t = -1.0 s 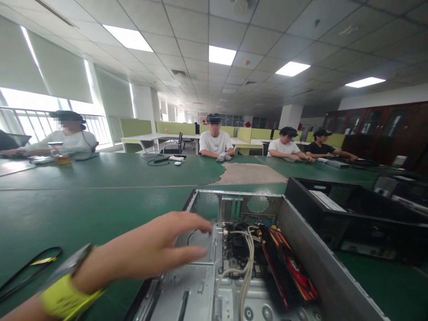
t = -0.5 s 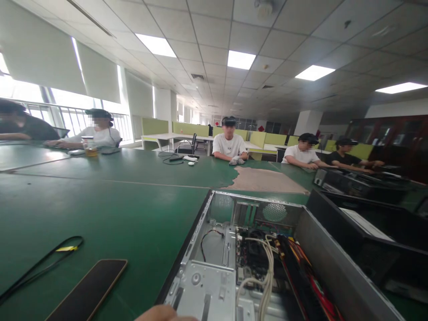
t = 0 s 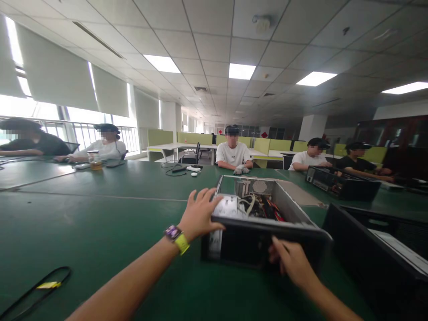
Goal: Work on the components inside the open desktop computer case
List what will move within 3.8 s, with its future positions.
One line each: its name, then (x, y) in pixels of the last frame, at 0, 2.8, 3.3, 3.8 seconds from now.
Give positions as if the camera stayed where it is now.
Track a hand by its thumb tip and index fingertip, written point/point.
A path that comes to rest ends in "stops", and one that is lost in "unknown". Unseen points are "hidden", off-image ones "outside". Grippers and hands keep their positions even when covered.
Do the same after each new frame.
open computer case with silver interior: (262, 223) (265, 184) stops
left hand: (224, 232)/(227, 203) (276, 315)/(272, 312) (265, 303)/(268, 295) (266, 302)/(270, 297)
right hand: (273, 244)/(271, 252) outside/(292, 306) (306, 311)/(289, 284) outside/(292, 288)

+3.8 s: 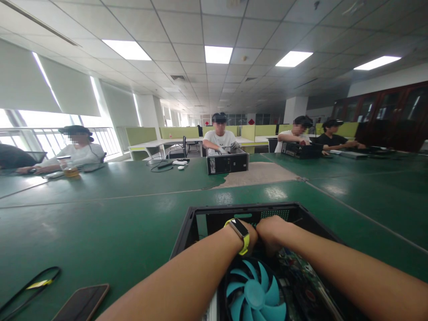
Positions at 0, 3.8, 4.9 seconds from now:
left hand: (243, 257)/(246, 253) (273, 294)/(274, 293) (266, 274)/(264, 261)
right hand: (272, 263)/(263, 242) (280, 251)/(280, 246) (278, 232)/(284, 244)

